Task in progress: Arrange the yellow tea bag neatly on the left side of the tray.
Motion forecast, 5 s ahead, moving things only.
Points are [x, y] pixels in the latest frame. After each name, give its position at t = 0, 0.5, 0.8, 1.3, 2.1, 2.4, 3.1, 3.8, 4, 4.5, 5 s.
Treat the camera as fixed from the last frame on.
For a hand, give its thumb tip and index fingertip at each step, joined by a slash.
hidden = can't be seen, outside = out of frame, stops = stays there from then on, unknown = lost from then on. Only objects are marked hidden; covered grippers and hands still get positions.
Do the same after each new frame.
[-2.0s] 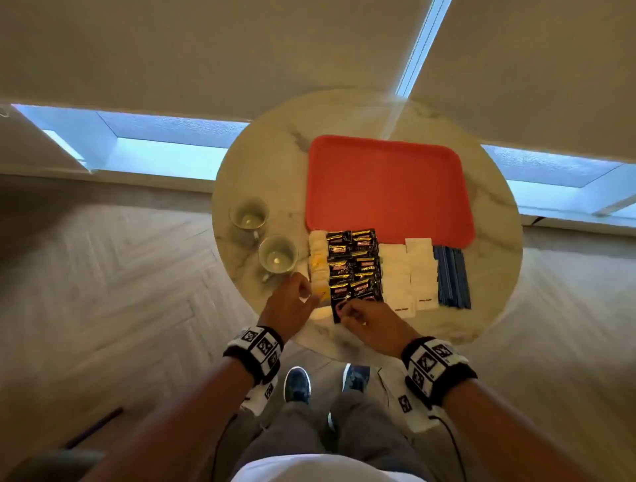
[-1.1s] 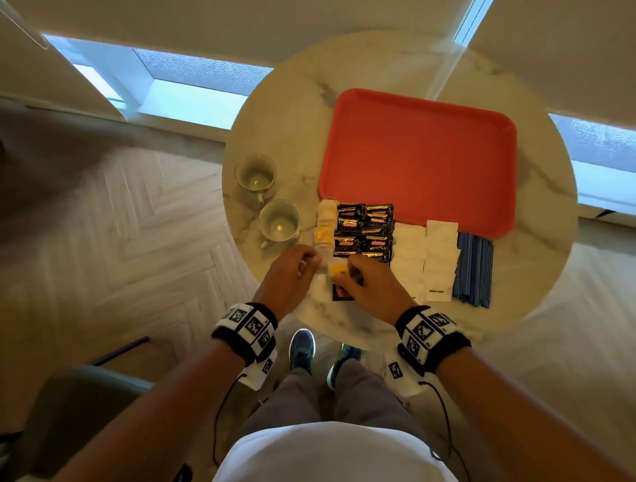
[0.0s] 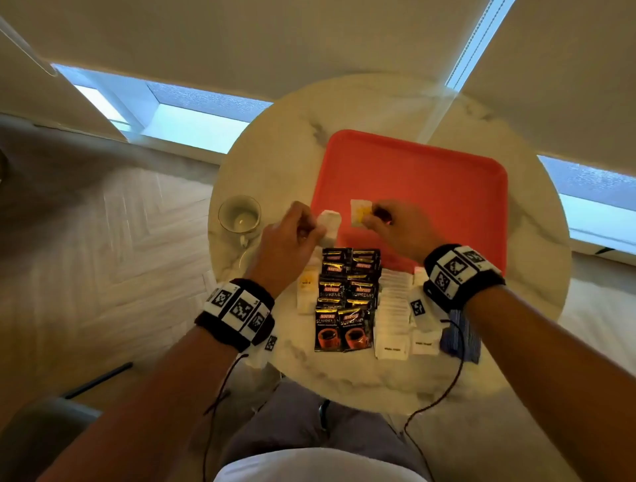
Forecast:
tea bag with yellow tag: [361, 212] [349, 143] [344, 141] [347, 136] stops
tea bag with yellow tag: [329, 226] [336, 158] [340, 159] [346, 146] stops
tea bag with yellow tag: [307, 303] [307, 303] [307, 303] [307, 303] [307, 303] [304, 303] [295, 304] [333, 296] [340, 280] [353, 181] [341, 158]
tea bag with yellow tag: [308, 281] [308, 281] [308, 281] [308, 281] [308, 281] [308, 281] [308, 281] [307, 283] [308, 301] [329, 190] [335, 166]
left hand: [322, 230]/[312, 227] [325, 156]/[329, 149] [329, 153]/[334, 147] [335, 140]/[341, 129] [321, 187]/[322, 182] [313, 289]/[316, 282] [292, 321]/[289, 320] [306, 299]/[301, 297] [308, 305]/[305, 302] [326, 185]/[324, 183] [334, 160]/[331, 154]
right hand: [365, 218]/[371, 226] [354, 148]/[360, 142] [350, 144]/[353, 144] [350, 142]/[353, 142] [353, 172]/[357, 176] [347, 267]/[349, 270] [324, 314]/[321, 304] [336, 294]/[339, 298] [343, 278]/[345, 284] [356, 179]/[359, 180] [345, 164]/[347, 164]

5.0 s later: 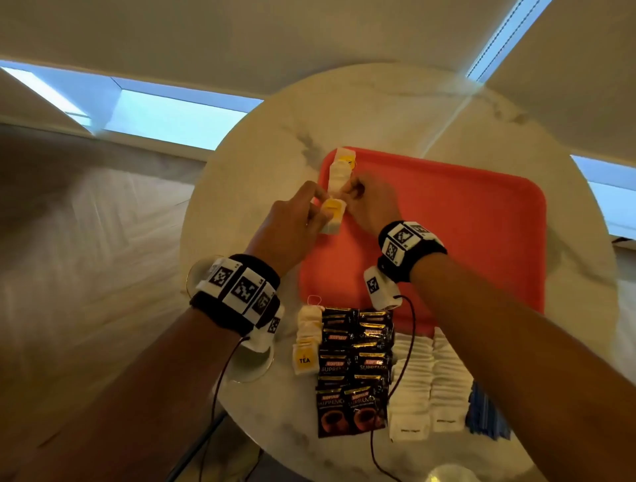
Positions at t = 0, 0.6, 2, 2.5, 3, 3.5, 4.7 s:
tea bag with yellow tag: [332, 214] [338, 202] stops
tea bag with yellow tag: [305, 359] [305, 359] [301, 364] [311, 387] [331, 377] [352, 263] [333, 213]
tea bag with yellow tag: hidden hidden hidden [298, 370] [295, 379] [329, 337] [335, 228]
left hand: [331, 210]/[327, 200] [329, 188]/[326, 178] [293, 376]/[288, 379] [293, 400]/[289, 383] [295, 382]/[289, 388] [324, 350]/[314, 353] [320, 234]/[317, 231]
right hand: [343, 196]/[347, 196] [348, 200]/[351, 196] [332, 387]/[333, 389] [321, 387]/[325, 392] [343, 376]/[346, 381] [362, 264]/[365, 261] [341, 233]/[347, 232]

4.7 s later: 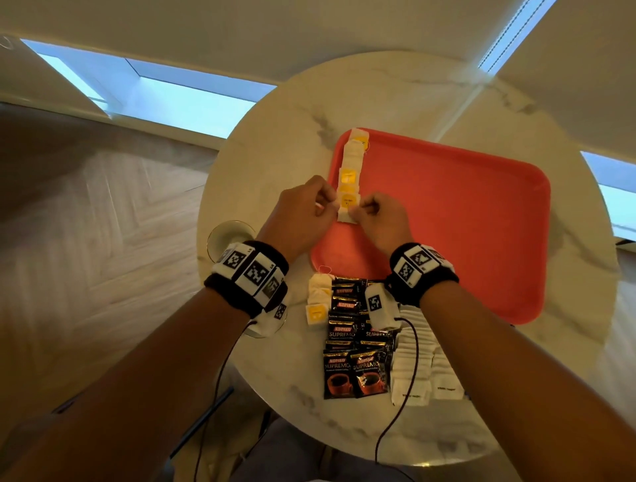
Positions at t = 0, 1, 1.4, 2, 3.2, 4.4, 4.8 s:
tea bag with yellow tag: [317, 314] [318, 320] [319, 307] [348, 292] [343, 209] stops
tea bag with yellow tag: hidden hidden hidden [321, 306] [337, 228] [343, 229] [343, 229]
tea bag with yellow tag: hidden hidden hidden hidden [319, 300] [323, 300] [326, 286]
left hand: [336, 203]/[333, 199] [319, 303]/[314, 297] [317, 290]/[315, 287] [321, 298]/[318, 291] [329, 224]/[334, 215] [319, 293]/[321, 287] [321, 281]/[320, 269]
right hand: [353, 208]/[359, 207] [347, 305]/[348, 308] [324, 309]/[327, 310] [351, 298]/[355, 304] [356, 220]/[348, 219] [350, 281]/[350, 277] [334, 284]/[340, 287]

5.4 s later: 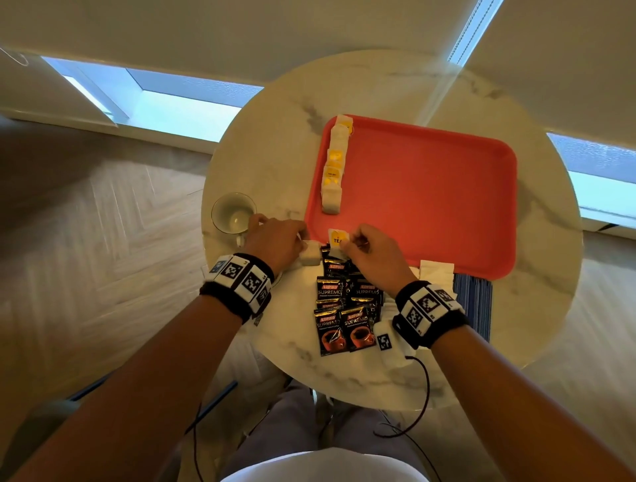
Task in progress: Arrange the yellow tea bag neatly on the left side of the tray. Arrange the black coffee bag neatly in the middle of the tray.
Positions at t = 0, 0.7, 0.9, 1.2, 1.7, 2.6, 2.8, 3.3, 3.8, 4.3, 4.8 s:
tea bag with yellow tag: [339, 241] [339, 216] [329, 207] [329, 204] [329, 201] stops
tea bag with yellow tag: [311, 249] [307, 230] [308, 216] [312, 220] [332, 207] stops
tea bag with yellow tag: hidden hidden [312, 244] [312, 244] [312, 244] [322, 221] stops
black coffee sachet: [331, 335] [331, 335] [331, 335] [331, 335] [331, 335] [331, 335] [331, 335] [331, 335] [331, 335] [324, 322] [350, 286]
left hand: [304, 236]/[306, 235] [303, 219]/[305, 216] [301, 206]/[303, 202] [306, 208]/[309, 207] [322, 197]/[326, 194] [320, 207]/[322, 205] [323, 200]/[324, 189] [316, 225]/[320, 219] [328, 324]/[306, 320] [312, 309]/[306, 311] [327, 310]/[316, 313]
right hand: [345, 243]/[350, 247] [348, 215]/[348, 215] [338, 209]/[338, 206] [338, 208]/[342, 205] [338, 203]/[340, 206] [324, 223]/[329, 217] [334, 213]/[336, 210] [333, 221]/[336, 222] [352, 280]/[355, 284] [341, 311]/[345, 299] [360, 284]/[360, 282]

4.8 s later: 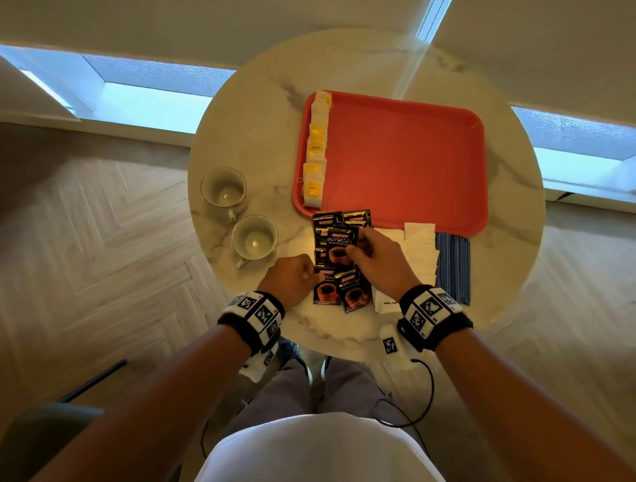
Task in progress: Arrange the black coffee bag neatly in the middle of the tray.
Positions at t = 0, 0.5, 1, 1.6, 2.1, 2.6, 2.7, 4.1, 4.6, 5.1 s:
black coffee sachet: [342, 247] [356, 205] [353, 112] [342, 99] stops
black coffee sachet: [326, 287] [324, 261] [337, 143] [342, 130] [349, 118] [341, 124] [341, 122] [341, 116] stops
black coffee sachet: hidden hidden [323, 265] [323, 265] [323, 265] [323, 265] [323, 265] [339, 240] [346, 222] [361, 149]
black coffee sachet: hidden hidden hidden hidden hidden hidden hidden [317, 267] [326, 251] [335, 170]
left hand: [321, 276]/[310, 279] [321, 241]/[312, 245] [331, 122]/[327, 118] [335, 109]/[332, 105] [331, 92]/[328, 88] [325, 120]/[322, 116] [327, 127]/[326, 124] [317, 263]/[305, 235] [318, 264]/[316, 255] [330, 171]/[334, 156]
right hand: [350, 246]/[351, 244] [364, 208]/[364, 207] [361, 112]/[364, 110] [363, 94]/[362, 98] [354, 120]/[357, 117] [352, 115]/[359, 115] [356, 112]/[360, 116] [349, 236]/[353, 241] [353, 224]/[352, 226] [367, 150]/[369, 151]

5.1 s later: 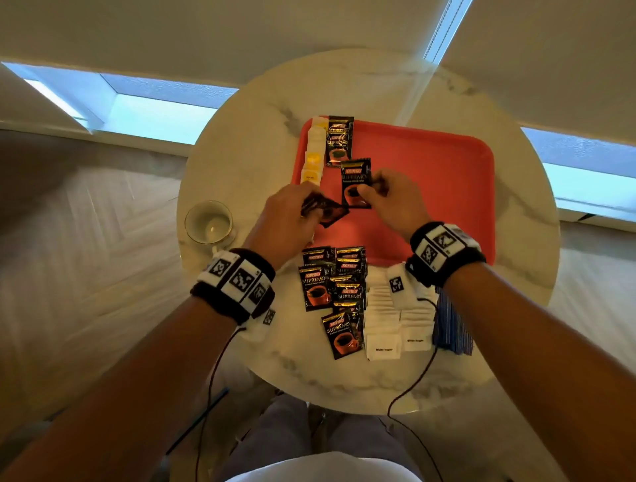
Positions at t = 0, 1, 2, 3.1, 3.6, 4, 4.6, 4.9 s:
black coffee sachet: [356, 183] hidden [337, 155] stops
black coffee sachet: [326, 209] [335, 176] stops
black coffee sachet: [317, 287] [317, 287] [317, 287] [310, 282] [332, 258] [340, 234] [333, 196] [333, 188]
black coffee sachet: hidden hidden hidden hidden [312, 279] [314, 273] [326, 239] [329, 219]
left hand: [319, 212]/[323, 196] [329, 159]/[339, 138] [320, 242]/[321, 232] [303, 281]/[295, 282] [315, 282]/[291, 276] [312, 275]/[302, 277] [325, 240]/[310, 242] [329, 221]/[315, 222]
right hand: [361, 186]/[364, 186] [350, 163]/[347, 160] [353, 189]/[355, 187] [340, 276]/[337, 273] [341, 258]/[343, 260] [349, 238]/[349, 239] [339, 198]/[350, 191] [355, 172]/[359, 188]

